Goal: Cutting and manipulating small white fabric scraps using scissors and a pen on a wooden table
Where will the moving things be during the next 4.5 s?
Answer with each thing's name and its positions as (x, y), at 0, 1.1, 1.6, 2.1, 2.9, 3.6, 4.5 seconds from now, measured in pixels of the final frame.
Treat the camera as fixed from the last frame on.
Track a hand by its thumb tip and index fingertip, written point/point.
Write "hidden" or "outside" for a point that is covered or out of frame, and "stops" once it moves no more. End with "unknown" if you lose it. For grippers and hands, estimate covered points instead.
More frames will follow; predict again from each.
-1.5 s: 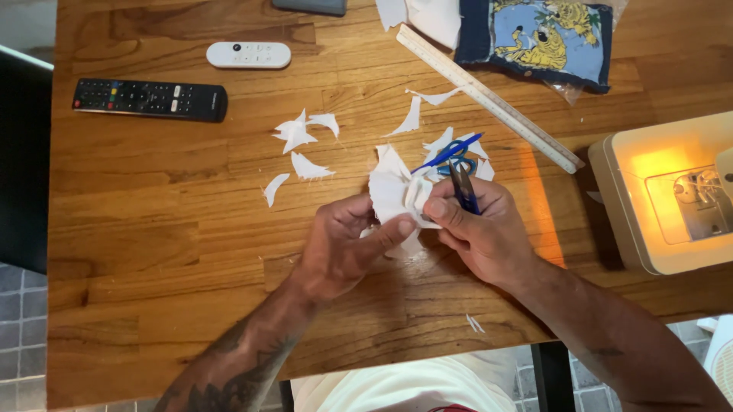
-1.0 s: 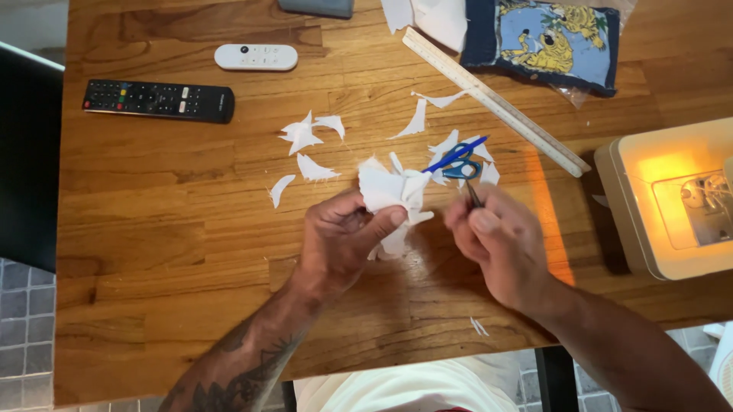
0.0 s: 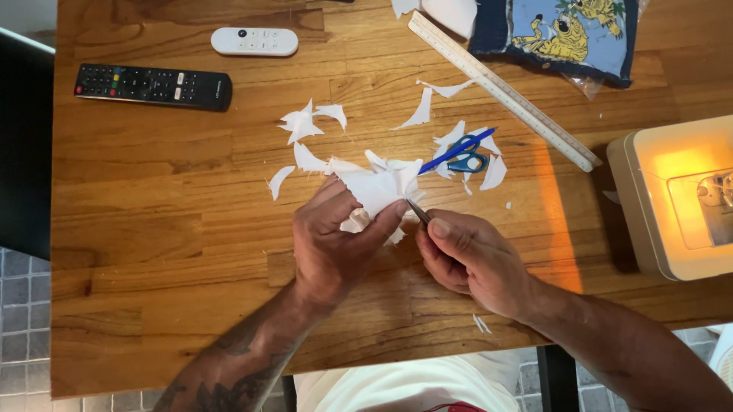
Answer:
white fabric piece: (383, 190) (381, 189) (405, 201) (389, 188) (392, 186) (391, 188) (407, 196)
blue-handled thread snips: (421, 214) (446, 199) (477, 193) (433, 221) (425, 210) (422, 209) (474, 193)
left hand: (401, 197)/(385, 203) (407, 196)/(374, 220) (415, 213)/(402, 225) (399, 198)/(397, 187) (402, 198)/(391, 204) (406, 196)/(377, 215) (416, 211)/(413, 219)
right hand: (433, 217)/(437, 266) (449, 210)/(441, 245) (440, 200)/(442, 199) (447, 220)/(434, 272) (440, 211)/(437, 260) (438, 212)/(437, 259) (440, 200)/(439, 201)

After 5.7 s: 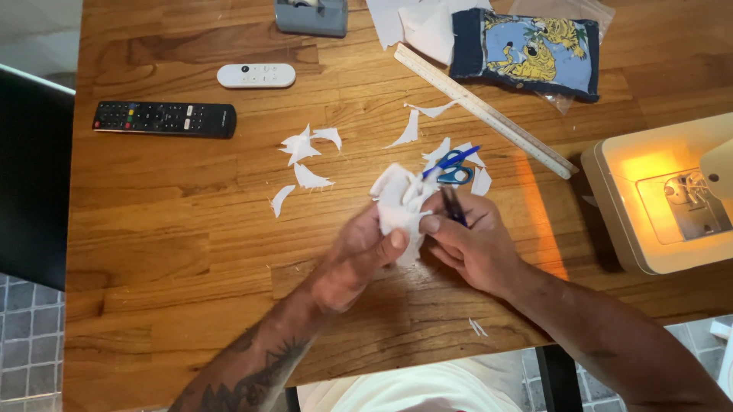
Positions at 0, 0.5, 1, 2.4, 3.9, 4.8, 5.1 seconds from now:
white fabric piece: (402, 209) (415, 262) (403, 217) (386, 228) stops
blue-handled thread snips: (452, 206) (471, 229) (479, 216) (443, 221) (429, 214) (414, 220) (413, 220)
left hand: (405, 230)/(421, 206) (364, 197)/(361, 202) (382, 218)/(372, 220) (405, 235)/(396, 236) (391, 218)/(395, 210) stops
right hand: (425, 221)/(423, 216) (451, 249)/(447, 253) (447, 212)/(450, 203) (411, 228)/(423, 220) (434, 223)/(429, 195) (437, 223)/(419, 206) (434, 222)/(416, 205)

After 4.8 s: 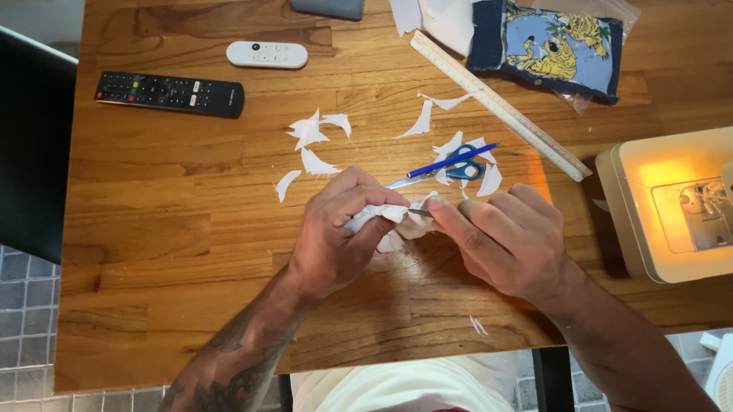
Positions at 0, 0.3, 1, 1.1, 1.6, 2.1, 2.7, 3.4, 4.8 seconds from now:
blue-handled thread snips: (425, 213) (424, 213) (421, 211) (421, 210) (421, 211) (465, 227) (465, 200) (461, 191) (467, 207)
left hand: (399, 208)/(406, 199) (399, 207)/(404, 199) (400, 205)/(401, 199) (398, 205)/(402, 199) (400, 206)/(403, 201) (408, 227)/(418, 216) (417, 234)/(402, 203) (419, 230)/(417, 202) (409, 203)/(398, 203)
right hand: (448, 218)/(431, 199) (446, 216)/(429, 197) (443, 215)/(426, 196) (443, 216)/(427, 197) (451, 224)/(428, 198) (416, 244)/(423, 216) (423, 218)/(430, 214) (426, 219)/(430, 213) (437, 215)/(435, 197)

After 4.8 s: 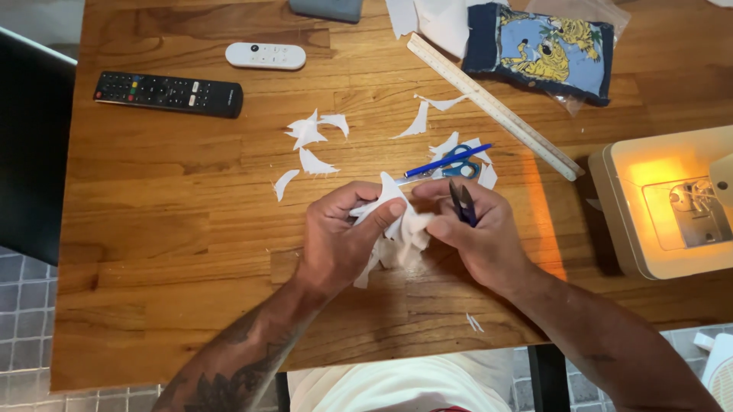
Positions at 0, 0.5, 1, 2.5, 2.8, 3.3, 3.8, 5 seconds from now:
blue-handled thread snips: (463, 204) (478, 198) (468, 210) (493, 196) (479, 208) (493, 243) (480, 256) (470, 245)
left hand: (406, 199)/(395, 200) (407, 201)/(402, 201) (397, 195)/(394, 191) (416, 217)/(403, 230) (414, 217)/(397, 235) (416, 229)/(413, 221) (403, 234)/(410, 224) (421, 225)/(414, 211)
right hand: (433, 212)/(431, 195) (426, 193)/(429, 187) (431, 198)/(432, 205) (439, 201)/(441, 195) (436, 204)/(436, 195) (433, 229)/(434, 219) (423, 238)/(426, 214) (422, 218)/(422, 221)

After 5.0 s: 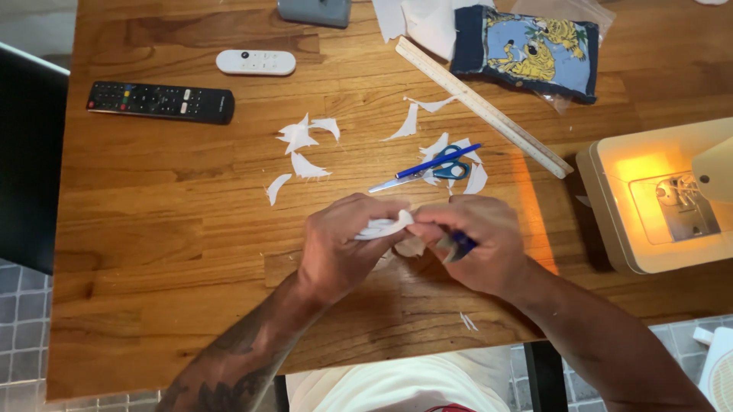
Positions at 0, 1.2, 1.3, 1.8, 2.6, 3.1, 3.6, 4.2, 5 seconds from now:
white fabric piece: (393, 229) (403, 208) (399, 215) (398, 226) (406, 224) (383, 212) (386, 231) (389, 235) (384, 247)
blue-handled thread snips: (459, 244) (454, 223) (460, 213) (467, 213) (468, 228) (419, 201) (427, 208) (426, 213) (433, 221)
left hand: (412, 225)/(404, 212) (403, 215)/(397, 206) (393, 204)/(388, 199) (393, 211)/(389, 211) (415, 234)/(408, 205) (394, 218)/(385, 179) (400, 237)/(399, 206) (402, 240)/(405, 209) (402, 246)/(407, 213)
right hand: (412, 218)/(412, 222) (407, 222)/(413, 214) (415, 208)/(418, 210) (419, 212)/(424, 194) (432, 215)/(441, 207) (420, 214)/(416, 185) (426, 210)/(423, 196) (425, 214)/(419, 200) (433, 226)/(433, 193)

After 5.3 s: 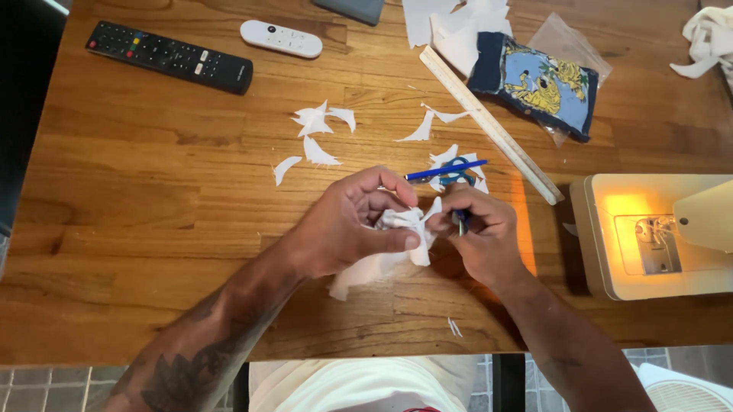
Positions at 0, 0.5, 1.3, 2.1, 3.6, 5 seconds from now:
white fabric piece: (403, 232) (407, 225) (405, 225) (306, 155) (321, 151) (318, 149)
blue-handled thread snips: (460, 219) (477, 226) (468, 227) (350, 135) (308, 92) (305, 102)
left hand: (416, 242)/(413, 199) (413, 227)/(419, 209) (416, 231)/(414, 199) (311, 129)/(307, 107) (309, 140)/(302, 119) (304, 135)/(300, 114)
right hand: (424, 220)/(437, 218) (444, 210)/(452, 211) (433, 202)/(437, 208) (315, 113)/(324, 120) (310, 107)/(296, 76) (310, 102)/(293, 99)

